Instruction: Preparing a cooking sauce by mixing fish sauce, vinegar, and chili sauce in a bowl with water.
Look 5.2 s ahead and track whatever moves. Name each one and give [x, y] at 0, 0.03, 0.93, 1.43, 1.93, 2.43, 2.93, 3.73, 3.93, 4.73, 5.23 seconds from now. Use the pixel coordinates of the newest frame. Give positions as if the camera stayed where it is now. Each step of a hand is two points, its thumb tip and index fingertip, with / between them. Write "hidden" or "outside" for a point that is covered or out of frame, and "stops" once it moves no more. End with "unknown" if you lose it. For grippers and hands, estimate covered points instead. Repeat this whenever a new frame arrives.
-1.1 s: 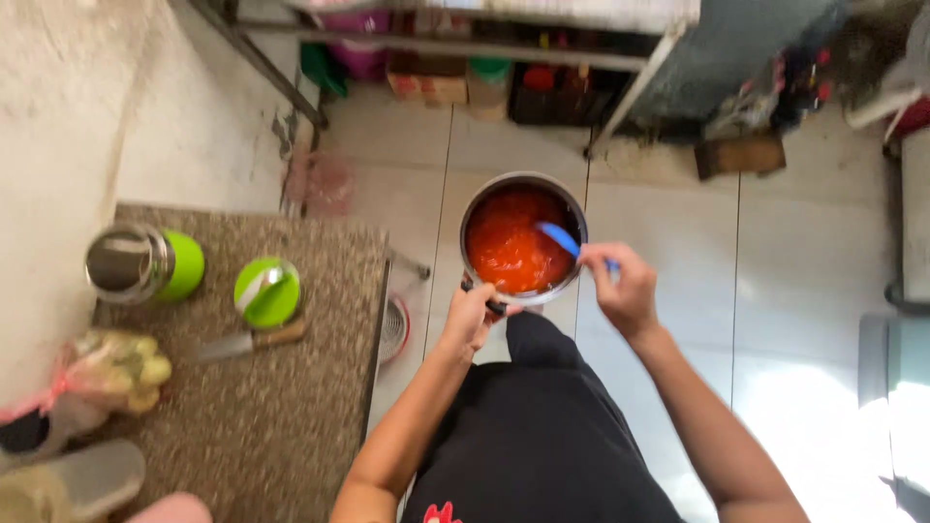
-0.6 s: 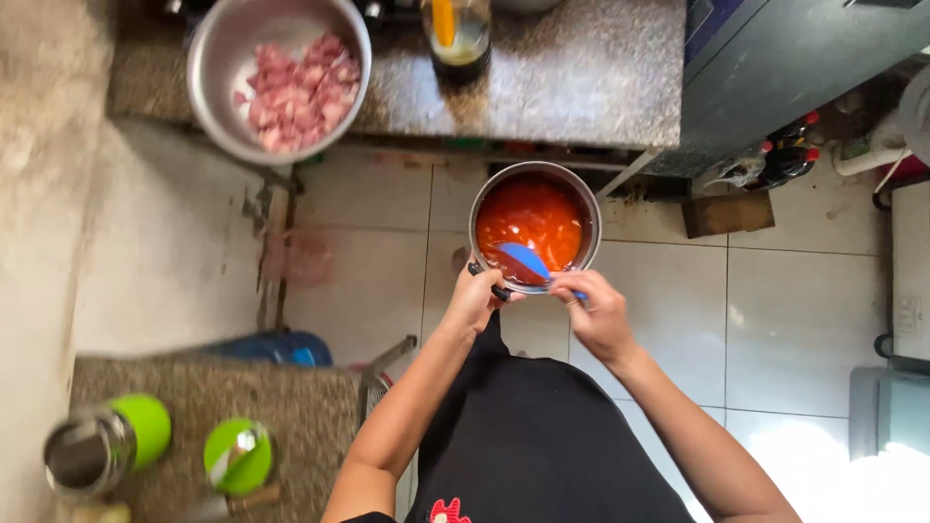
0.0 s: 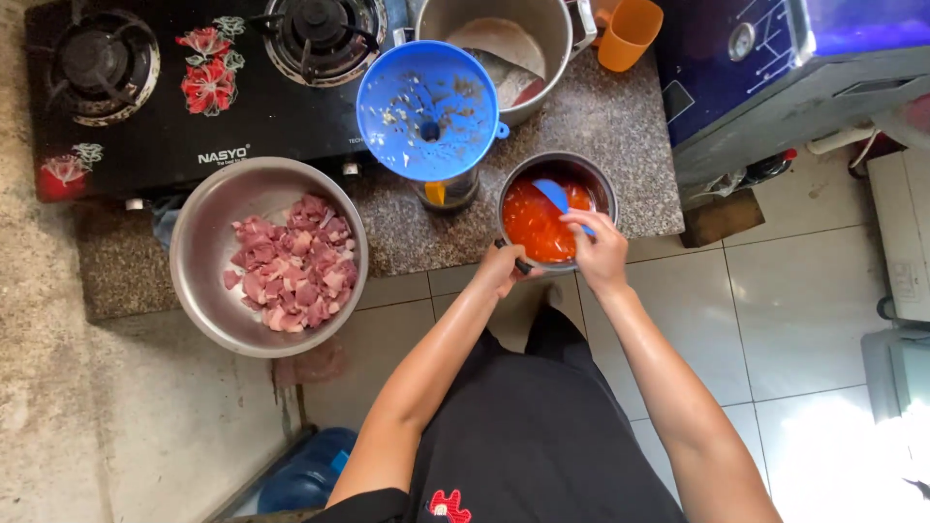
small steel saucepan with black handle: [557, 212] [557, 204] [541, 197] [544, 193] [543, 192] [535, 191] [536, 195] [540, 196] [542, 193] [547, 205] [547, 203]
blue plastic spoon: [561, 202] [553, 195] [549, 168] [557, 214] [563, 200] [518, 192] [553, 205] [554, 219] [531, 217] [528, 214] [547, 201]
left hand: [524, 253]/[528, 240] [524, 245]/[528, 235] [514, 237]/[512, 222] [521, 238]/[518, 219] [521, 236]/[517, 222] [515, 239]/[518, 228] [514, 241]/[506, 223] [518, 244]/[512, 221] [519, 242]/[516, 222] stops
right hand: [572, 225]/[568, 218] [564, 217]/[559, 209] [570, 192]/[563, 188] [574, 224]/[571, 230] [581, 220]/[578, 219] [532, 213]/[528, 209] [572, 224]/[568, 222] [571, 225]/[570, 230] [545, 235]/[542, 233] [543, 232]/[540, 229] [566, 229]/[562, 223]

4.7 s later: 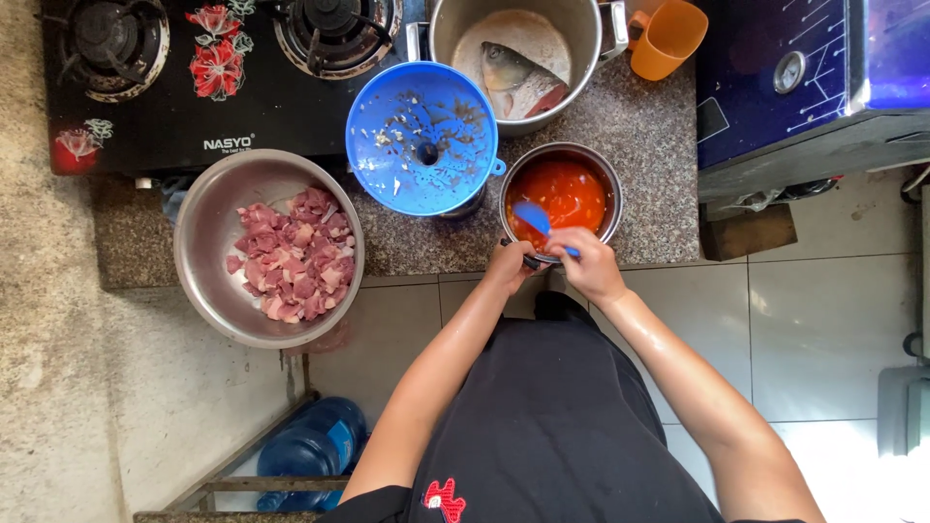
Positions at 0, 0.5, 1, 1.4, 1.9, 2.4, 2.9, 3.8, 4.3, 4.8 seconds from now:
blue plastic spoon: [541, 224] [563, 210] [594, 230] [546, 236] [587, 196] [551, 252] [581, 199] [577, 238] [557, 213] [582, 259]
right hand: [556, 245]/[553, 241] [581, 242]/[577, 236] [607, 242]/[608, 245] [562, 255]/[562, 253] [598, 219]/[598, 218] [565, 278]/[564, 274] [593, 226]/[592, 224] [585, 259]/[584, 258] [563, 235]/[560, 231] [595, 284]/[592, 281]

